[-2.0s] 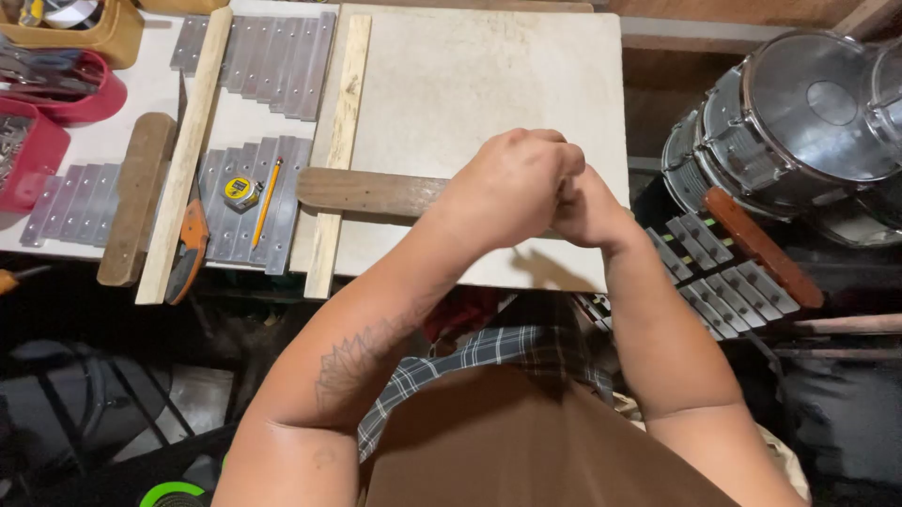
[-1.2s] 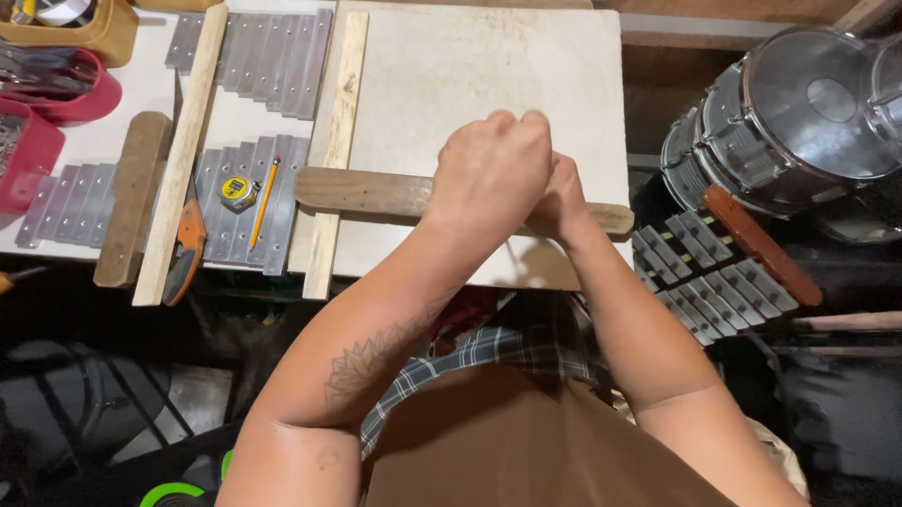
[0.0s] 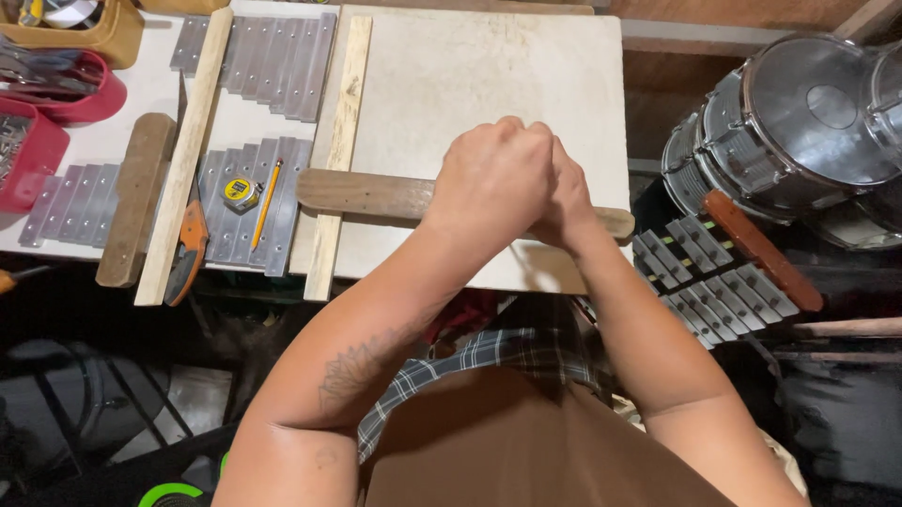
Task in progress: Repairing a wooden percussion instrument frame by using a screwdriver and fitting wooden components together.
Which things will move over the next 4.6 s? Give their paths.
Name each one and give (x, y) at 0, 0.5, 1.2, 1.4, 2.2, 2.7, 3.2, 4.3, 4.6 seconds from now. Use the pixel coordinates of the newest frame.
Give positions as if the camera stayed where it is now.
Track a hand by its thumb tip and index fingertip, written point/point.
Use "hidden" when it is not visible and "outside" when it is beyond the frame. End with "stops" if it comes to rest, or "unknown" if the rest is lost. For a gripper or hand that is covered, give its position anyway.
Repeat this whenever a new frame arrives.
green and yellow screwdriver: (547, 165) (544, 178) (546, 189) (548, 180) (549, 163) (549, 153) (542, 167) (549, 184) (551, 149)
left hand: (527, 161)/(527, 165) (539, 202)/(550, 181) (527, 189)/(541, 190) (521, 194)/(552, 192) (530, 168)/(531, 170) (546, 151)/(533, 147) (533, 185)/(544, 171) (544, 199)/(564, 171) (531, 149)/(529, 150)
right hand: (500, 195)/(508, 190) (535, 209)/(529, 204) (530, 195)/(539, 192) (537, 201)/(542, 200) (526, 202)/(533, 204) (532, 172)/(533, 183) (526, 203)/(533, 194) (533, 188)/(530, 192) (518, 171)/(537, 165)

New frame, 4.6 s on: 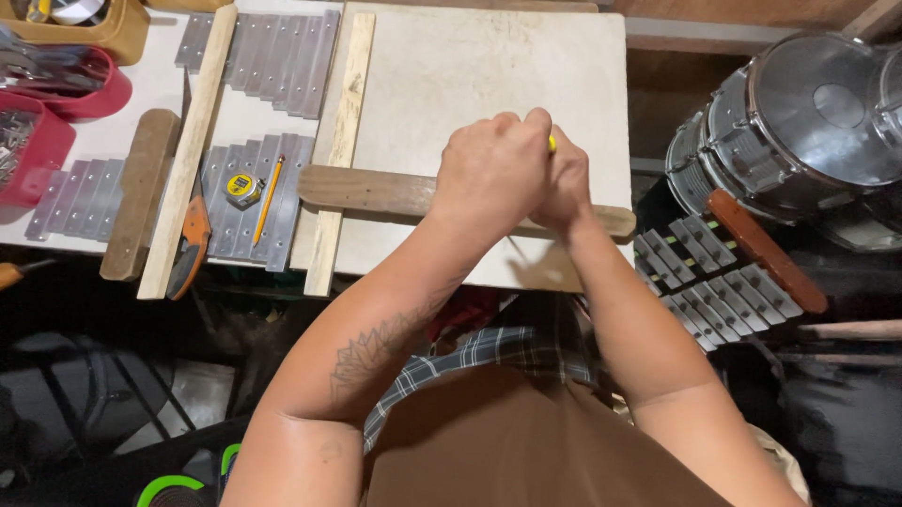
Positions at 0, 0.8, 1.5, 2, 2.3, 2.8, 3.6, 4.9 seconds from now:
notched brown wooden frame piece: (431, 197) (431, 197) (431, 197) (431, 197) (431, 197) (431, 197) (475, 215) (523, 248)
green and yellow screwdriver: (551, 145) (548, 147) (549, 155) (539, 157) (544, 154) (542, 152) (355, 199) hidden
left hand: (530, 144)/(528, 146) (537, 150)/(532, 142) (566, 165)/(540, 121) (531, 162)/(554, 136) (567, 164)/(542, 116) (531, 169)/(561, 107) (366, 203)/(368, 166) (407, 295)/(405, 259)
right hand: (518, 167)/(537, 161) (517, 170)/(523, 172) (538, 169)/(549, 173) (527, 195)/(531, 176) (536, 177)/(542, 174) (519, 182)/(528, 175) (556, 246)/(557, 208) (602, 273)/(590, 252)

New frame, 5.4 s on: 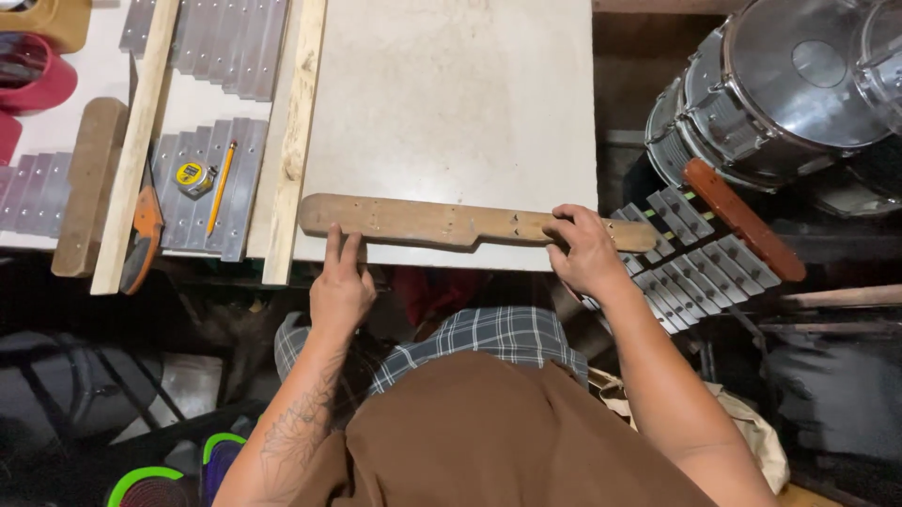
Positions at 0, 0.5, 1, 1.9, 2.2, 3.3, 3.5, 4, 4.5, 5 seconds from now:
notched brown wooden frame piece: (472, 224) (471, 224) (467, 226) (454, 199) (439, 182) (411, 182) stops
green and yellow screwdriver: hidden hidden hidden (321, 276) (390, 277) (404, 288) stops
left hand: (362, 273)/(361, 236) (368, 277)/(359, 235) (366, 279)/(358, 237) (346, 263)/(327, 250) (370, 308)/(362, 284) (385, 317)/(384, 297) stops
right hand: (552, 247)/(545, 227) (529, 260)/(524, 216) (523, 230)/(511, 216) (529, 238)/(536, 229) (502, 237)/(513, 218) (474, 237)/(480, 211) stops

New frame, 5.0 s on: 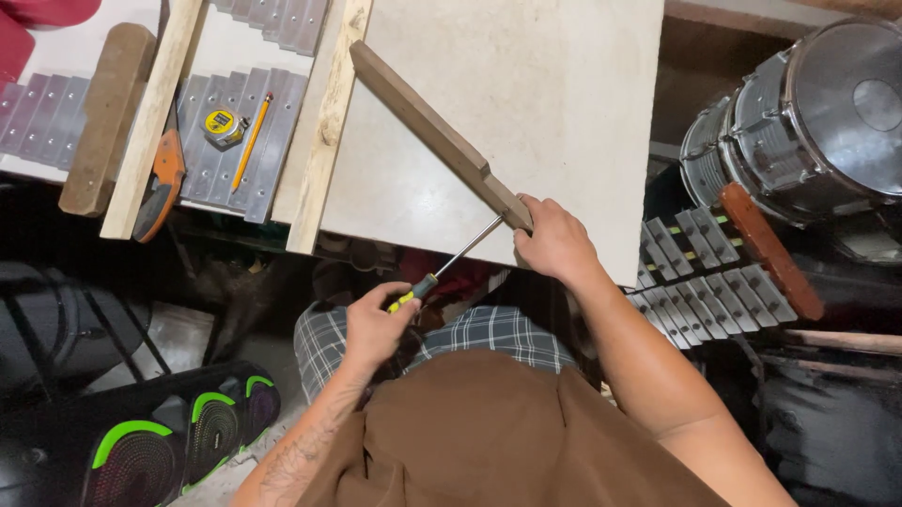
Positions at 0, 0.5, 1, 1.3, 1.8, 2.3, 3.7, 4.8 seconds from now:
left hand: (414, 302)/(407, 286) (396, 296)/(392, 286) (408, 309)/(394, 287) (388, 289)/(399, 289) (391, 288)/(399, 289) (388, 288)/(400, 292) (388, 290)/(395, 292) (381, 291)/(390, 291)

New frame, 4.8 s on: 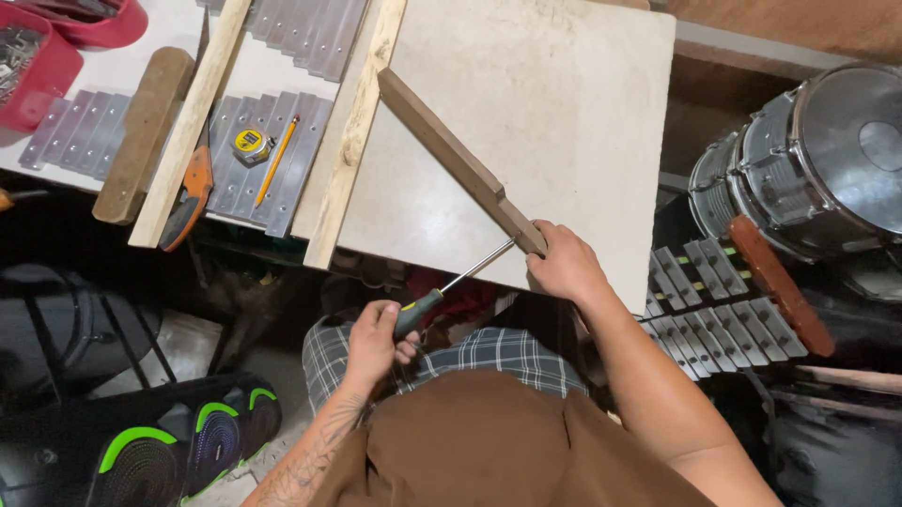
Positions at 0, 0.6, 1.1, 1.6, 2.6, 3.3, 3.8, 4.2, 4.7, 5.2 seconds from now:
left hand: (392, 307)/(400, 308) (393, 309)/(407, 314) (392, 309)/(402, 311) (397, 310)/(403, 312) (394, 307)/(403, 311) (419, 328)/(404, 312) (412, 319)/(405, 311) (390, 306)/(405, 313) (408, 322)/(393, 313) (416, 332)/(397, 312)

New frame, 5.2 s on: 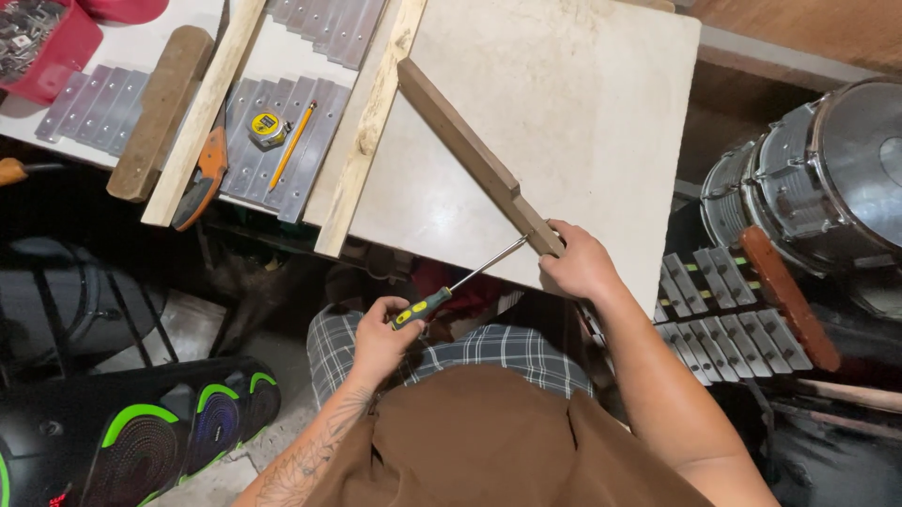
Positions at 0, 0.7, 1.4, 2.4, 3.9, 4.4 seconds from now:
notched brown wooden frame piece: (502, 189) (503, 189) (502, 189) (503, 189) (503, 190) (533, 202)
green and yellow screwdriver: (451, 289) (450, 286) (448, 286) (449, 286) (449, 290) (429, 292)
left hand: (423, 324)/(404, 303) (417, 318)/(402, 300) (407, 305)/(404, 299) (395, 297)/(401, 299) (415, 322)/(407, 307) (400, 325)/(395, 308)
right hand: (545, 258)/(551, 223) (542, 258)/(547, 226) (542, 259)/(547, 225) (543, 259)/(547, 224) (545, 260)/(548, 227) (589, 260)/(595, 242)

